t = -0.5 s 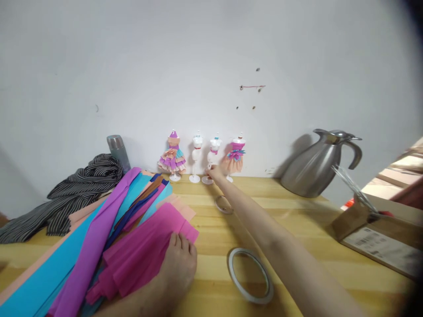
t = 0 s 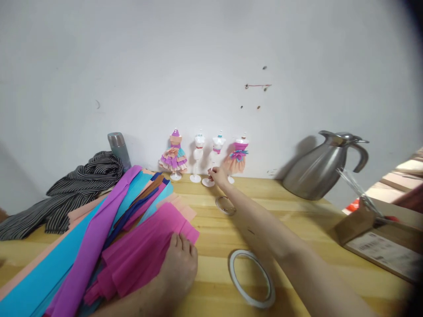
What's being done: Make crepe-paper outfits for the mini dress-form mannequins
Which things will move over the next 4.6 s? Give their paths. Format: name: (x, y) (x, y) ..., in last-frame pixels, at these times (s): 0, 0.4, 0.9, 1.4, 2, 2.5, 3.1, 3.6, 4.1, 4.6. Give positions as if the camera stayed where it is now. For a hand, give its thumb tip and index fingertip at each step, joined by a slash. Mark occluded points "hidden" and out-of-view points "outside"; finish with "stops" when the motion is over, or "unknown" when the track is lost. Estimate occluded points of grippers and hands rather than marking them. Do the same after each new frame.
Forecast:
white mini mannequin with teal neck and pink waistband: (215, 159) (210, 181) (210, 217) (218, 231) (237, 255) (226, 250) (222, 251) (224, 253) (221, 249) (219, 258)
pink crepe-paper sheet: (142, 251) (142, 251) (148, 254) (147, 267) stops
left hand: (189, 257)/(189, 244) (187, 255)/(187, 246) (188, 254)/(186, 255) (210, 209)/(215, 222) (269, 280)/(242, 233) (251, 264)/(224, 230) (248, 268)/(221, 238) (251, 268)/(223, 238) (244, 261)/(218, 240) (221, 236)/(224, 241)
right hand: (206, 169)/(206, 170) (203, 203)/(207, 210) (219, 250)/(223, 261) (219, 282)/(221, 288) (247, 261)/(245, 260) (236, 235)/(242, 244) (231, 237)/(236, 245) (234, 237)/(242, 245) (228, 239)/(237, 243) (225, 236)/(232, 242)

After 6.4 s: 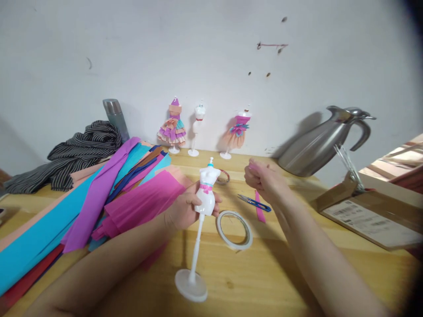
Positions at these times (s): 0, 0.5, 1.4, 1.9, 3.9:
small pink crepe-paper scrap: (253, 166) (236, 182) (231, 182) (218, 195) hidden
left hand: (202, 205)/(214, 186) (214, 204)/(215, 183) (220, 206)/(201, 181) (218, 203)/(203, 182) (200, 187)/(199, 181)
right hand: (247, 159)/(262, 176) (236, 181)/(239, 183) (229, 178)/(234, 181) (219, 192)/(218, 196) (248, 183)/(243, 184)

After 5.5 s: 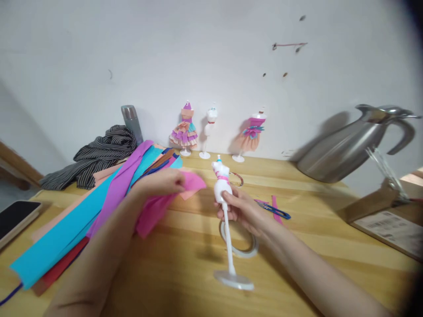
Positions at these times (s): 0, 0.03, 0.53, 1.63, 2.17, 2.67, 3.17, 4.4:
white mini mannequin with teal neck and pink waistband: hidden hidden (222, 192) (215, 200) (214, 200) (218, 193) (213, 202) (234, 185)
pink crepe-paper sheet: (162, 204) (164, 207) (175, 225) (169, 227) stops
light blue folded crepe-paper strip: (173, 165) (173, 165) (173, 165) (147, 196) (148, 186) (185, 158) (150, 205) (178, 213)
left hand: (180, 189)/(176, 192) (181, 192)/(177, 195) (189, 196)/(186, 190) (173, 177)/(176, 177) (168, 168)/(170, 166) (187, 161)/(196, 150) (168, 151)/(170, 146) (192, 162)/(198, 170)

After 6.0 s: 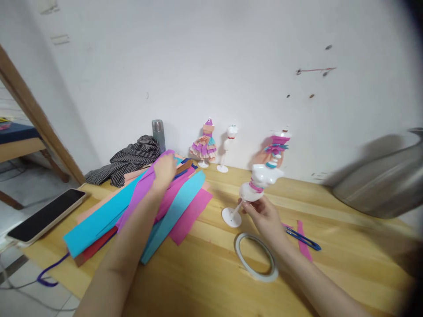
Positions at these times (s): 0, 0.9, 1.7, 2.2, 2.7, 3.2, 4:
purple folded crepe paper: (142, 189) (150, 189) (155, 205) (164, 208) stops
bright turquoise crepe-paper sheet: (109, 214) (109, 214) (109, 214) (118, 207) (112, 206) (118, 209) (120, 208)
left hand: (175, 162)/(173, 160) (172, 169)/(173, 166) (183, 192)/(181, 190) (160, 176)/(156, 176) (151, 163)/(150, 168) (167, 173)/(162, 177) (162, 168)/(163, 165)

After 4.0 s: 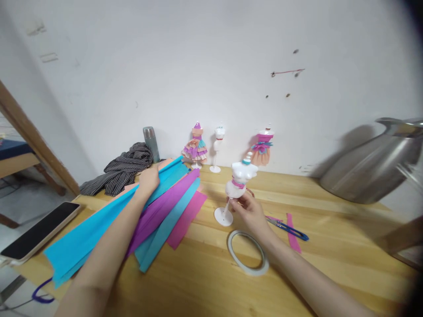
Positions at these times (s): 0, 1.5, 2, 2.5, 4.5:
purple folded crepe paper: (157, 212) (157, 212) (175, 186) (133, 224) (149, 197)
bright turquoise crepe-paper sheet: (112, 217) (111, 222) (156, 226) (139, 213) (241, 216)
left hand: (155, 174)/(156, 170) (161, 172)/(163, 168) (184, 195)/(190, 190) (162, 181)/(163, 176) (211, 201)/(235, 186)

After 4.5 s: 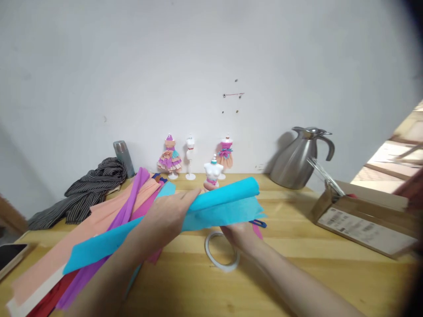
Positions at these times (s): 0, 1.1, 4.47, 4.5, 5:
bright turquoise crepe-paper sheet: (185, 216) (196, 215) (167, 262) (167, 262) (160, 264)
left hand: (183, 209)/(203, 192) (191, 211)/(191, 199) (180, 227)/(179, 229) (179, 230)/(179, 233) (188, 245)/(191, 244)

